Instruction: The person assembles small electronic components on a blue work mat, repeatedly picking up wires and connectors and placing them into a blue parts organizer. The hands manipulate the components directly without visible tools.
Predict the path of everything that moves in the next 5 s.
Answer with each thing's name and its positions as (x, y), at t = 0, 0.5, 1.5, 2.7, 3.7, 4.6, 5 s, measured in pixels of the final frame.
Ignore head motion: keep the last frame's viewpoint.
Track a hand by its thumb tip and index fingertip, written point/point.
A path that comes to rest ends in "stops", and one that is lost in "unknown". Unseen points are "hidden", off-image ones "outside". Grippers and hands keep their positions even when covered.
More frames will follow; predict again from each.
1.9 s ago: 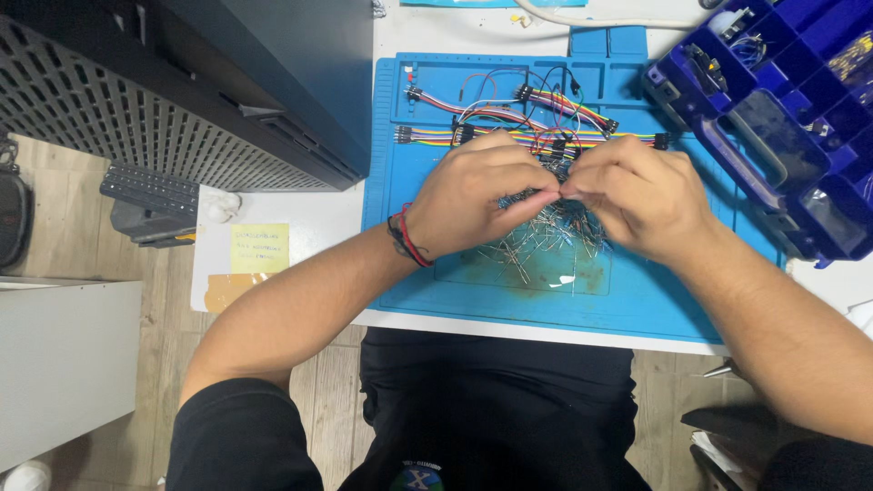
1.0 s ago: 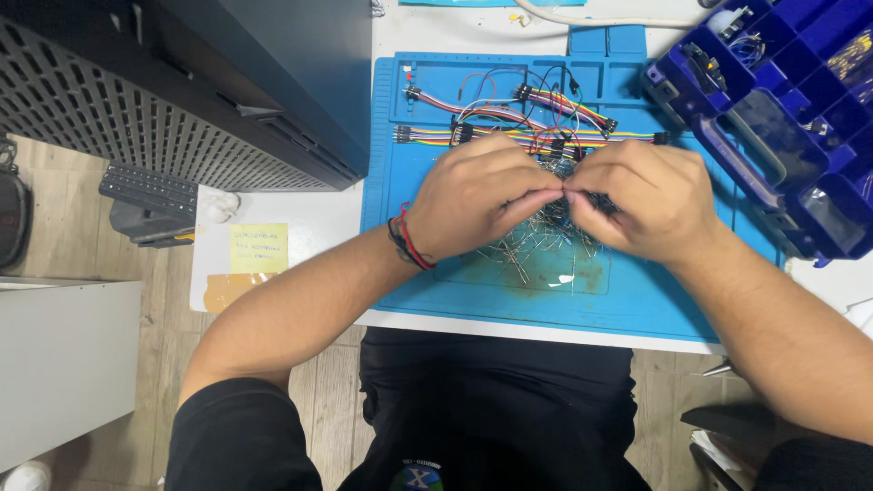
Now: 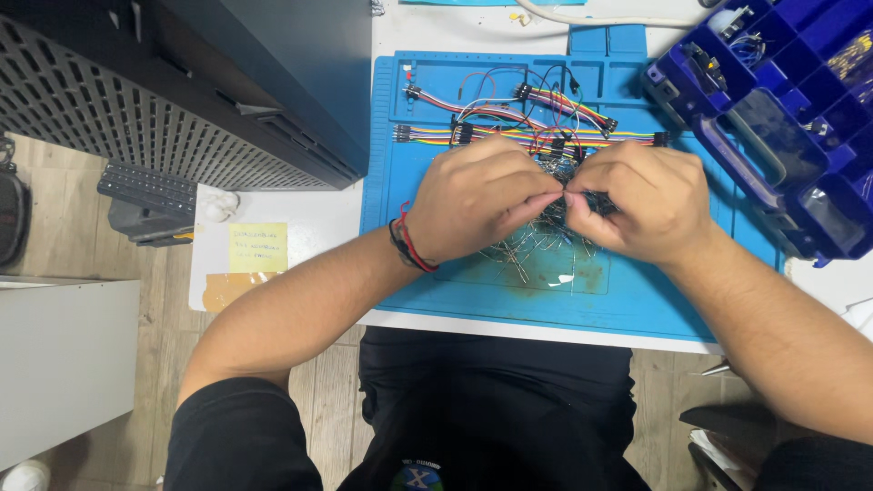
left hand: (553, 191)/(557, 187) (551, 191)/(553, 192) (555, 193)/(555, 187) (550, 179)/(544, 149) (548, 193)/(542, 189) (552, 181)/(561, 171) (552, 182)/(558, 176)
right hand: (563, 188)/(575, 190) (563, 195)/(572, 197) (563, 197)/(572, 198) outside (557, 214)/(555, 168) (562, 176)/(570, 177) (573, 173)/(580, 171)

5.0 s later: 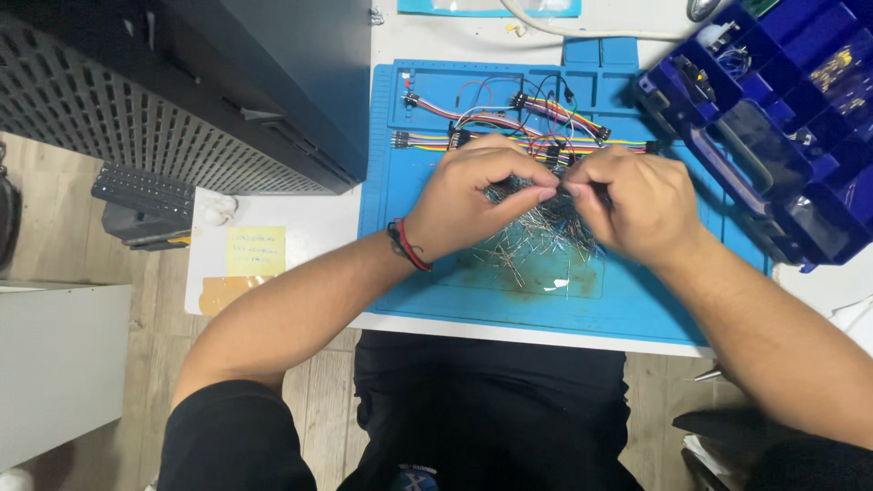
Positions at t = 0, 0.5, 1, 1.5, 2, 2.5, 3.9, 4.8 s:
right hand: (568, 180)/(574, 179) (575, 195)/(572, 181) (557, 185)/(564, 183) (562, 189)/(567, 188) (559, 197)/(568, 197) (562, 196)/(571, 194) (570, 184)/(576, 179) (564, 178)/(575, 174)

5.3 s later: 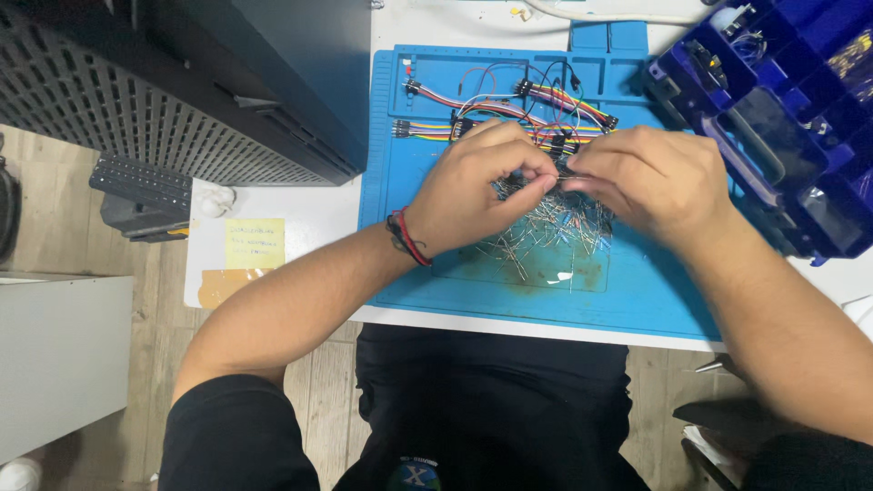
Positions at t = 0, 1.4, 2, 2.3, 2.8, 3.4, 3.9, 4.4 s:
small wire-lead component: (566, 177) (560, 185) (564, 176) (564, 179) (563, 183) (584, 167) hidden hidden
left hand: (551, 178)/(550, 182) (548, 188)/(553, 183) (550, 180)/(553, 178) (551, 183)/(557, 182) (552, 189)/(557, 186) (551, 187)/(554, 188) (555, 185)/(551, 189) (551, 196)/(544, 190)
right hand: (564, 181)/(575, 158) (563, 178)/(564, 185) (588, 164)/(585, 153) (563, 174)/(563, 165) (564, 175)/(566, 177) (588, 160)/(590, 163) outside outside

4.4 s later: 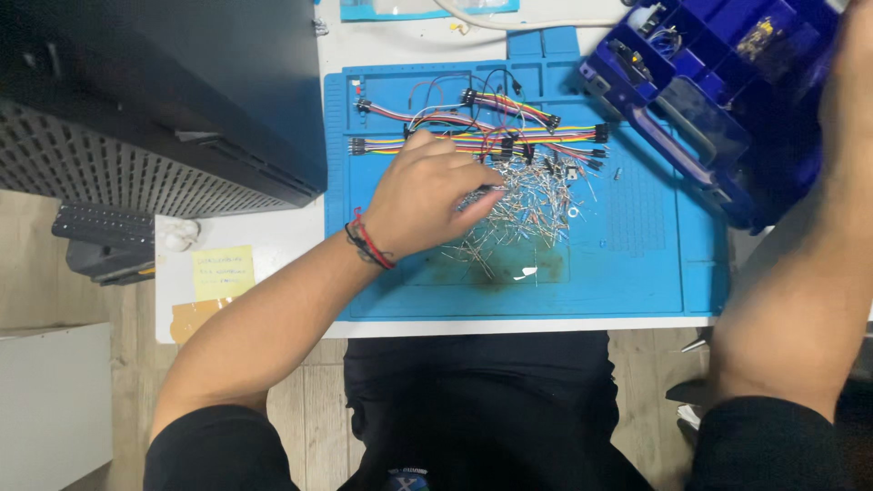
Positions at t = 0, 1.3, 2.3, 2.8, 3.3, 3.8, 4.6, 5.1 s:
small wire-lead component: hidden (508, 183) (536, 169) (514, 179) (516, 190) (516, 188) (521, 181) hidden
left hand: (503, 196)/(497, 191) (496, 181)/(500, 180) (492, 167)/(497, 136) (505, 184)/(511, 126) (509, 200)/(520, 177) (506, 196)/(517, 192) (503, 192)/(516, 187) (509, 194)/(512, 185)
right hand: outside/(845, 38) (511, 181)/(515, 179) (542, 165)/(552, 173) (520, 177)/(517, 171) (518, 185)/(521, 187) (516, 181)/(522, 186) (525, 175)/(529, 175) outside/(870, 21)

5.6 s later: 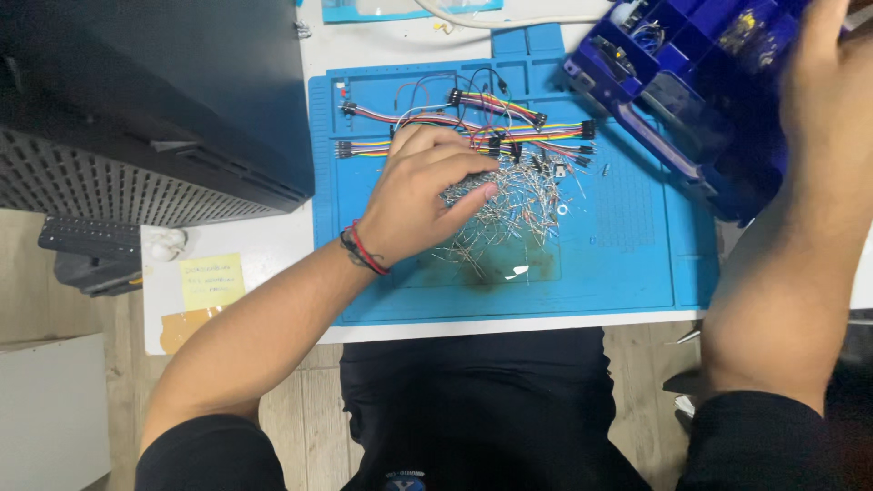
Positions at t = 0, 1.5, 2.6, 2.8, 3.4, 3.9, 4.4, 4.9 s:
pile of resistors and wire-lead components: (496, 205) (496, 205) (475, 210) (475, 210) (478, 207) (478, 216) stops
left hand: (496, 188)/(497, 169) (440, 166)/(468, 136) (454, 225)/(494, 132) (454, 223)/(495, 136) (459, 213)/(432, 208) (490, 210)/(481, 174) (487, 187)/(485, 185) (493, 198)/(488, 193)
right hand: outside/(815, 14) (503, 218)/(489, 183) (499, 249)/(478, 177) (496, 238)/(486, 189) (504, 213)/(503, 208) (493, 187)/(493, 183) (505, 172)/(505, 167) (497, 176)/(489, 162)

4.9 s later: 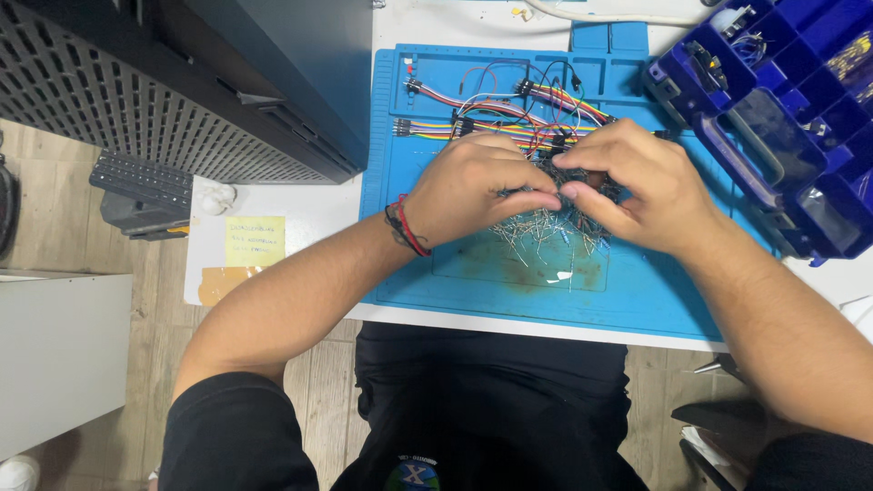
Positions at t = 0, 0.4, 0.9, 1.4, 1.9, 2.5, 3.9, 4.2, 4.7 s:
left hand: (554, 199)/(551, 193) (556, 200)/(554, 193) (553, 182)/(551, 177) (555, 184)/(555, 179) (556, 196)/(560, 191) (557, 194)/(559, 192) (552, 178)/(548, 184) (557, 184)/(551, 189) (558, 184)/(555, 187)
right hand: (564, 177)/(559, 161) (558, 187)/(561, 182) (572, 175)/(583, 175) (576, 181)/(584, 183) (565, 191)/(571, 187) (568, 200)/(569, 193) (574, 195)/(589, 182) (565, 194)/(574, 186) (572, 194)/(586, 191)

